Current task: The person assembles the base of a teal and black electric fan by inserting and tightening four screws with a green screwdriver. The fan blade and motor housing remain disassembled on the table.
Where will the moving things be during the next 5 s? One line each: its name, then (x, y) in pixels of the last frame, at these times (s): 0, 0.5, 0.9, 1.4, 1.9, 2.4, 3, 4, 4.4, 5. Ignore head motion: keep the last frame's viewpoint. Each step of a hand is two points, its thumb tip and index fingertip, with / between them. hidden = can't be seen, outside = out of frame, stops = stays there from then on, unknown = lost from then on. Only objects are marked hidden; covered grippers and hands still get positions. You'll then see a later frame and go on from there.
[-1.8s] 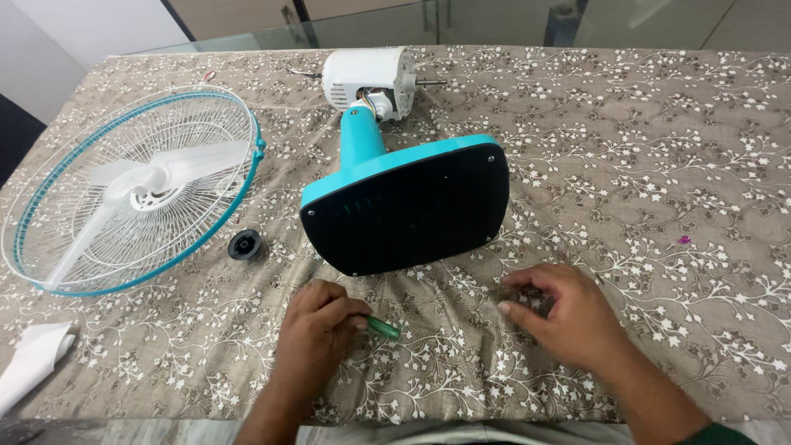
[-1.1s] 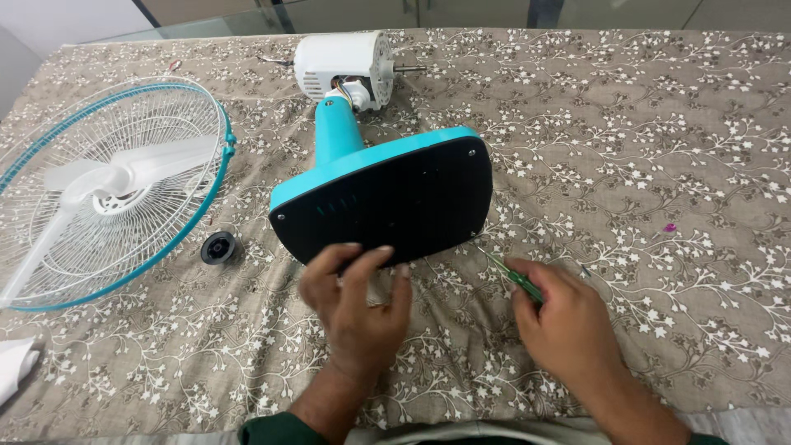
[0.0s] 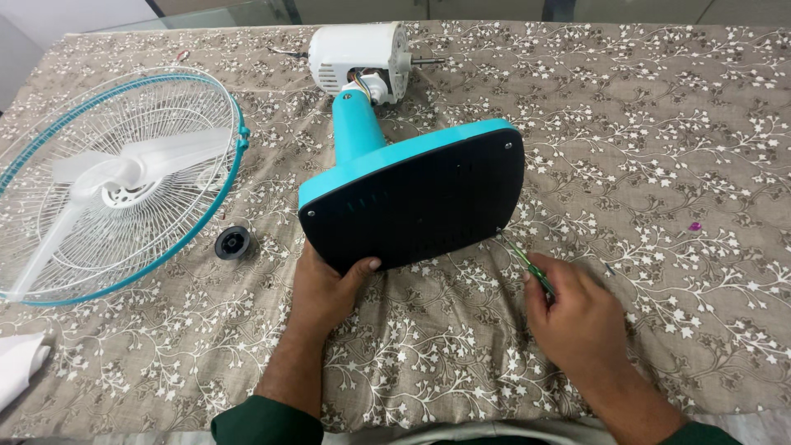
green screwdriver: (530, 267) (535, 264) (538, 264) (537, 268) (531, 256) (529, 271) (532, 264) (532, 268) (532, 247) (541, 267)
left hand: (380, 260)/(343, 221) (379, 259)/(355, 228) (381, 259)/(350, 224) (379, 258)/(350, 224) (378, 261)/(354, 227) (380, 261)/(354, 226) (380, 259)/(353, 229) (390, 275)/(368, 243) stops
right hand: (527, 276)/(535, 256) (547, 257)/(535, 264) (547, 264)/(539, 262) (534, 271)/(540, 266) (532, 263)/(538, 259) (542, 265)/(520, 269) (526, 272)/(538, 262) (528, 272)/(538, 265) (536, 256)/(542, 258) (549, 257)/(535, 253)

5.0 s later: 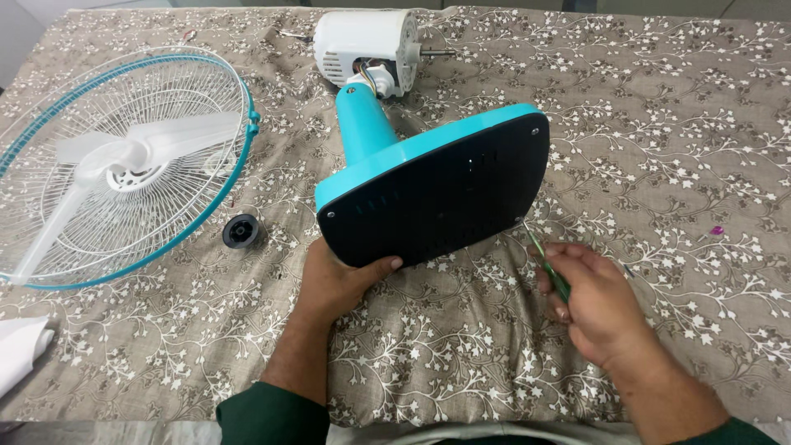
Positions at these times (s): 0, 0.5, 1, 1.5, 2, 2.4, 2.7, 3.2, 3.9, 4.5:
green screwdriver: (549, 266) (548, 259) (542, 240) (540, 245) (539, 235) (541, 233) (548, 245) (543, 239) (541, 235) (553, 240)
left hand: (398, 265)/(378, 234) (399, 267)/(380, 236) (396, 268)/(380, 236) (394, 268)/(380, 235) (394, 263)/(377, 225) (394, 266)/(377, 225) (396, 268)/(383, 229) (400, 268)/(384, 230) (397, 268)/(388, 229) (392, 276)/(391, 225)
right hand: (557, 256)/(543, 251) (541, 266)/(547, 251) (548, 254)/(554, 253) (542, 233)/(527, 240) (536, 240)/(541, 237) (543, 238)/(543, 239) (546, 226)/(535, 237) (543, 243)/(547, 235) (539, 238)/(546, 235) (552, 222)/(541, 232)

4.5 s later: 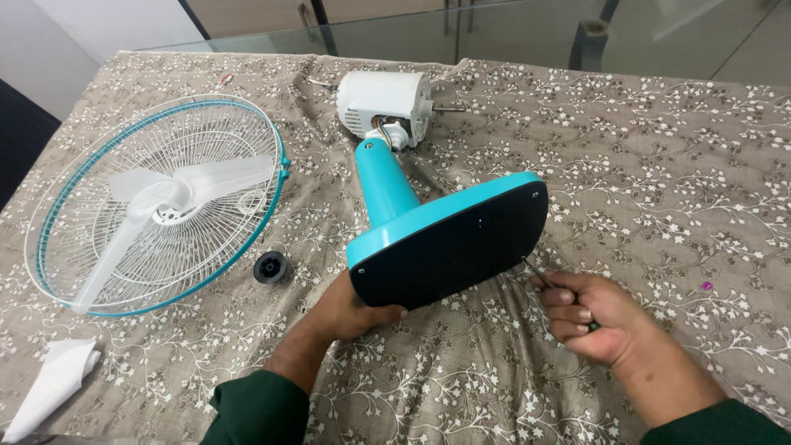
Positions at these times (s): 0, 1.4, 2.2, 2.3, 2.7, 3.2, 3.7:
teal fan body with black base and white motor: (412, 209) (478, 206) (534, 174) stops
green screwdriver: (552, 289) (601, 245) (704, 217) (680, 236) (468, 294) (236, 284) hidden
left hand: (401, 318)/(401, 270) (452, 166)/(441, 173) (498, 180)/(514, 204) (501, 189)/(520, 211) (462, 245)/(488, 254) (247, 282)/(243, 279) (248, 247)/(233, 234)
right hand: (552, 273)/(541, 282) (584, 229)/(573, 225) (668, 201)/(687, 202) (621, 221)/(645, 223) (451, 313)/(469, 263) (429, 258)/(442, 239) (516, 161)/(486, 190)

